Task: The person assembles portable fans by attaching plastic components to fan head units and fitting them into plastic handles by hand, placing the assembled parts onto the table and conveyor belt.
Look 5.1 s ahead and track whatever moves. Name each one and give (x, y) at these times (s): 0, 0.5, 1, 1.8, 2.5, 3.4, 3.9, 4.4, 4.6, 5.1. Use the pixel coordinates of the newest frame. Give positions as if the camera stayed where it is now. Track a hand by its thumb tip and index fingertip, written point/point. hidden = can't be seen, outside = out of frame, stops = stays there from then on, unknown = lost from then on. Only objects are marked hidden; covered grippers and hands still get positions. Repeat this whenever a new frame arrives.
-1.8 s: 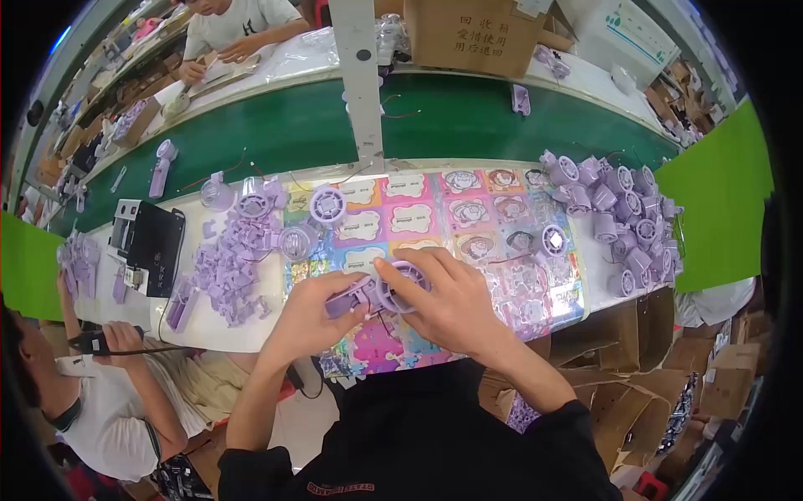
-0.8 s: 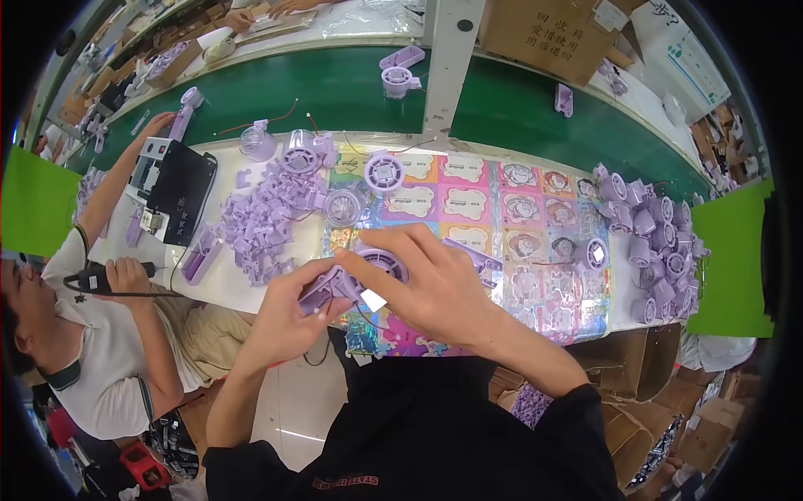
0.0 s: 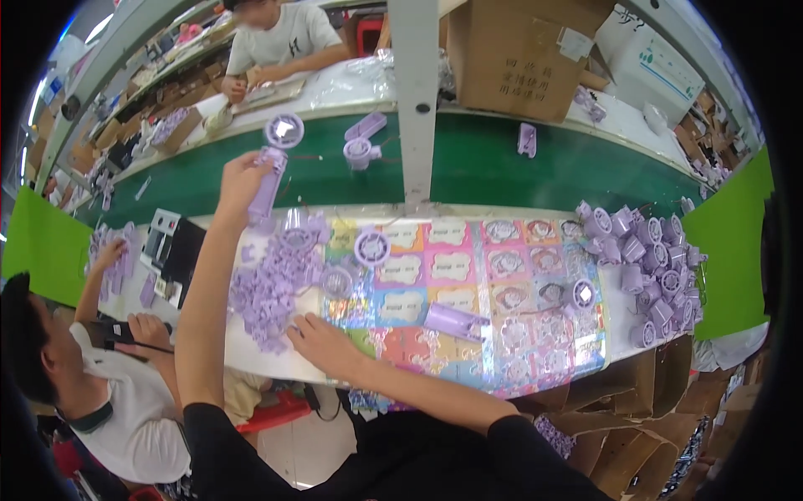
purple round fan head: (285, 130) (342, 112) (328, 176) stops
purple fan handle: (265, 190) (334, 144) (314, 212) stops
purple round fan head: (359, 153) (359, 153) (345, 160) (324, 171) (461, 274) (476, 359) (482, 381) (525, 356) (536, 338) (554, 343)
purple fan handle: (366, 127) (366, 127) (366, 127) (412, 177) (476, 257) (484, 257) (484, 257) (484, 257) (472, 247) (465, 260)
small purple plastic clip: hidden hidden hidden hidden hidden (497, 339) (511, 348) (528, 337) (533, 333) (543, 325)
left hand: (275, 162)/(275, 158) (307, 151)/(296, 135) (356, 163)/(351, 145) (329, 166)/(326, 152) (438, 299)/(442, 269) (457, 349)/(469, 315) (463, 348)/(459, 343) (504, 262)/(493, 239) (477, 275)/(469, 256) (453, 277)/(460, 237)
right hand: (305, 346)/(298, 332) (313, 358)/(314, 342) (298, 367)/(299, 349) (303, 363)/(303, 344) (357, 404)/(350, 378) (459, 343)/(461, 323) (473, 349)/(468, 331) (517, 317)/(518, 311) (504, 338)/(524, 313) (518, 351)/(538, 320)

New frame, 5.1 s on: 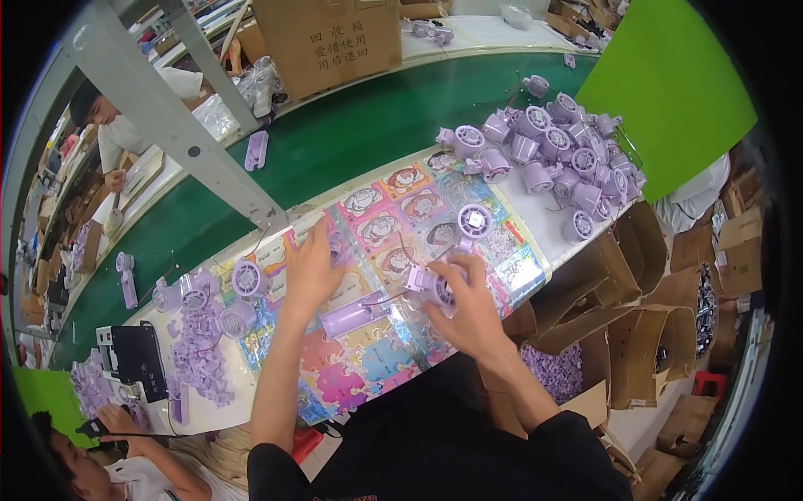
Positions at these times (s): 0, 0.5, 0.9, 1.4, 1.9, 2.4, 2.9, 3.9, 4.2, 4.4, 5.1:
purple round fan head: (444, 291) (394, 291) (383, 297) (327, 131) (288, 135) (185, 209) stops
purple fan handle: (331, 248) (353, 307) (342, 311) (329, 179) (296, 163) (192, 242) stops
purple round fan head: (247, 278) (247, 278) (247, 278) (247, 278) (247, 278) (248, 276) (316, 273) (317, 269) (317, 269) (321, 268) (335, 331)
purple fan handle: (256, 150) (256, 150) (256, 150) (256, 150) (256, 150) (192, 182) (195, 187) (294, 356) (282, 352) stops
small purple plastic clip: (417, 279) (369, 299) (341, 209) (326, 157) (301, 151) (226, 163) (226, 163) hidden hidden hidden hidden
small purple plastic clip: hidden hidden hidden hidden hidden hidden hidden hidden (267, 210) (323, 212) (345, 290)
left hand: (340, 265)/(328, 226) (367, 323)/(368, 273) (364, 312)/(370, 276) (336, 157)/(329, 163) (343, 173)/(330, 161) (194, 200)/(196, 188) (212, 202)/(196, 187) (335, 357)/(296, 336) (326, 328)/(283, 307) (345, 269)/(296, 242) (355, 341)/(322, 301)
right hand: (430, 307)/(433, 269) (412, 303)/(378, 290) (404, 307)/(372, 293) (410, 293)/(412, 263) (411, 300)/(408, 280) (274, 302)/(247, 276) (335, 296)/(310, 266) (263, 288)/(246, 284) (269, 226)/(259, 209) (322, 222)/(316, 202) (343, 300)/(336, 277)

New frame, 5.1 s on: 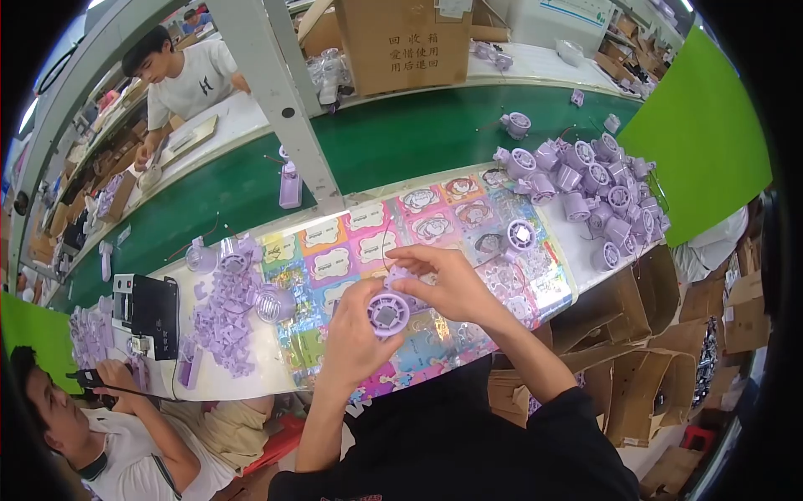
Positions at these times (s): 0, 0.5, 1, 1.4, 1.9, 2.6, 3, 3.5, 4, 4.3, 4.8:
purple round fan head: (388, 312) (396, 395) (390, 395) (370, 363) (426, 339) (408, 327) (419, 321) (438, 246) stops
purple fan handle: (339, 321) (335, 322) (335, 322) (335, 322) (340, 320) (359, 342) (357, 337) (357, 330) (560, 298) (687, 286) hidden
small purple plastic clip: (400, 276) (413, 371) (407, 371) (350, 340) (409, 344) (376, 340) (385, 333) (415, 259) hidden hidden hidden
left hand: (397, 328)/(377, 282) (403, 381)/(400, 366) (389, 381)/(390, 375) (329, 363)/(345, 334) (324, 356)/(355, 333) (367, 363)/(370, 320) (369, 358)/(361, 315) (377, 351)/(349, 317) (490, 329)/(479, 295) (478, 337)/(481, 322) (479, 347)/(478, 329)
right hand: (398, 284)/(393, 262) (406, 385)/(403, 358) (399, 384)/(399, 361) (399, 392)/(380, 338) (417, 356)/(423, 312) (408, 345)/(406, 307) (413, 337)/(423, 293) (434, 272)/(449, 236) (552, 320)/(548, 303) (683, 294)/(678, 293) (677, 237)/(674, 236)

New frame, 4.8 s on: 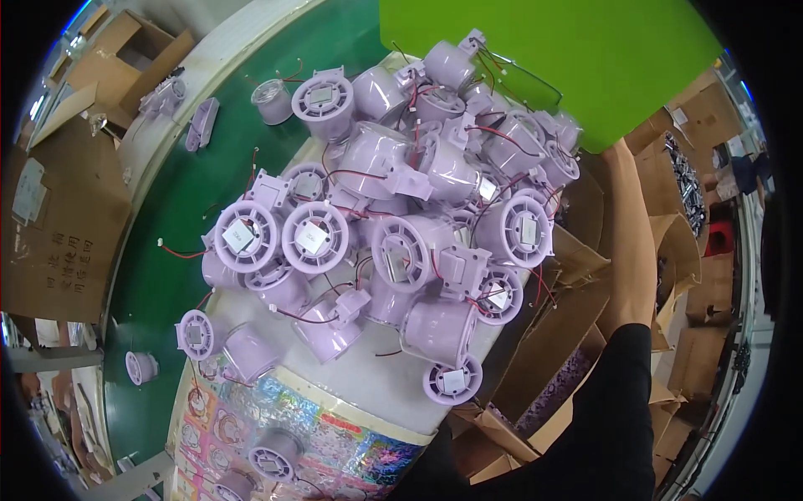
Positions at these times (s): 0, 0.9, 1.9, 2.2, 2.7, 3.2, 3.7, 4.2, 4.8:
purple round fan head: (233, 486) (233, 486) outside outside outside outside hidden hidden outside
purple fan handle: outside outside (282, 498) outside outside outside (156, 437) (143, 430) (143, 430)
purple round fan head: (141, 367) (141, 367) (141, 367) (141, 367) (141, 367) (141, 367) (141, 367) (129, 433) outside
small purple plastic clip: hidden (237, 480) outside outside outside hidden hidden hidden hidden
left hand: outside/(344, 495) outside outside/(261, 492) outside outside outside (124, 418)/(131, 410) (146, 403)/(133, 397) outside
right hand: (588, 107)/(581, 106) (312, 482)/(295, 492) outside outside outside outside outside (290, 500)/outside outside/(232, 499)

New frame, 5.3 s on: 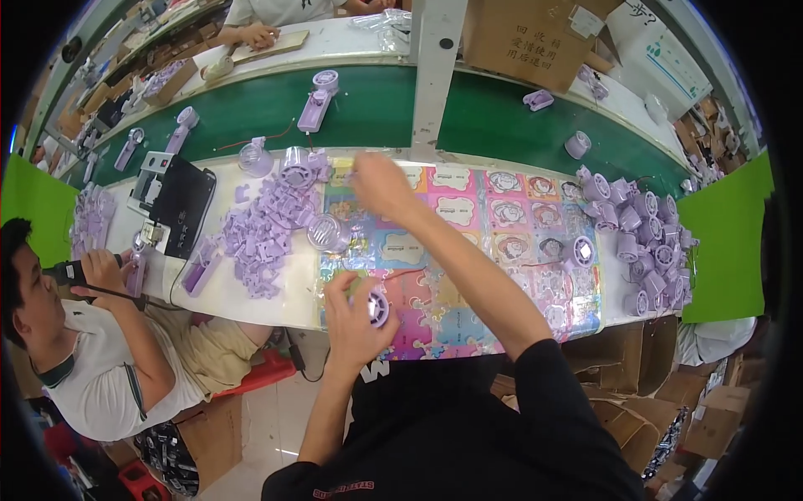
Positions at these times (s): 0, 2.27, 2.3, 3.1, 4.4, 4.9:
purple round fan head: (374, 308) (475, 268) (473, 265) (469, 290) (480, 337) (340, 73)
purple fan handle: (201, 268) (201, 264) (200, 264) (382, 297) (404, 321) (309, 127)
small purple plastic clip: hidden (464, 244) (462, 242) (411, 301) (429, 313) (322, 99)
left hand: (387, 304)/(373, 280) (200, 280)/(179, 248) (201, 280)/(182, 248) (379, 322)/(397, 269) (415, 319)/(421, 287) (323, 103)/(321, 103)
right hand: (357, 178)/(355, 171) (466, 234)/(463, 229) (465, 233)/(466, 225) (458, 314)/(423, 296) (459, 325)/(442, 300) (489, 282)/(495, 264)

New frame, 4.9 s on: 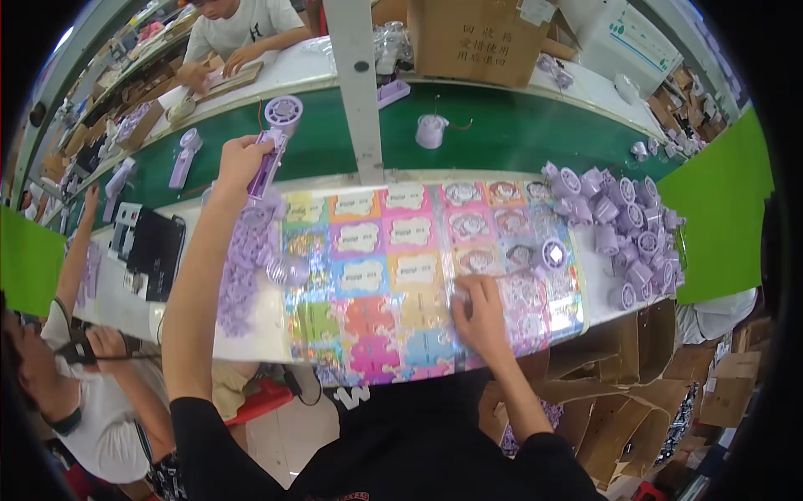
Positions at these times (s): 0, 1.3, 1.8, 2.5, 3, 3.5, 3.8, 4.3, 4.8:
purple round fan head: (284, 113) hidden (231, 125) stops
purple fan handle: (263, 169) hidden (216, 154) stops
purple round fan head: (430, 130) (430, 130) (421, 153) (404, 193) (339, 329) (315, 317) (335, 303) (378, 316) (400, 328)
purple fan handle: (393, 93) (357, 96) (363, 230) (367, 238) (377, 232) stops
small purple plastic clip: hidden hidden hidden hidden hidden (306, 215) (364, 288) (402, 293) (413, 319)
left hand: (274, 143)/(273, 143) (332, 117)/(334, 83) (370, 274)/(358, 213) (396, 289)/(366, 252) (372, 333)/(345, 304) (349, 323)/(332, 294) (362, 308)/(351, 285) (400, 330)/(383, 292) (397, 319)/(396, 315)
right hand: (457, 300)/(461, 281) (460, 301)/(464, 294) (382, 141)/(371, 126) (423, 217)/(428, 174) (297, 228)/(289, 210) (324, 226)/(314, 217) (386, 300)/(367, 288) (406, 302)/(408, 281) (412, 328)/(412, 307)

